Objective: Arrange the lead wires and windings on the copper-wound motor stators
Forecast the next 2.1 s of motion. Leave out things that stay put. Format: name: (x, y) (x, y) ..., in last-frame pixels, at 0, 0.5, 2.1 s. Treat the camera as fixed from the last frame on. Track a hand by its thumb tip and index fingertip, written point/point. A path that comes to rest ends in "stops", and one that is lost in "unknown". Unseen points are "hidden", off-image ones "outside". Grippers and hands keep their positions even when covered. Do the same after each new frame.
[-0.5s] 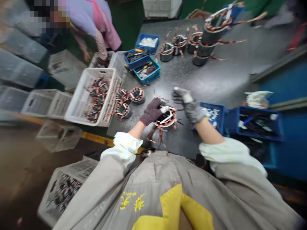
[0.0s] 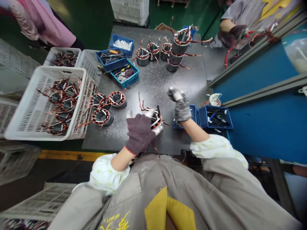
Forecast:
copper-wound motor stator: (153, 119) (129, 112) (120, 119)
left hand: (159, 124)/(155, 115) (130, 113)/(129, 112) (138, 127)/(134, 126)
right hand: (173, 90)/(165, 90) (150, 134)/(148, 126) (151, 128)/(151, 124)

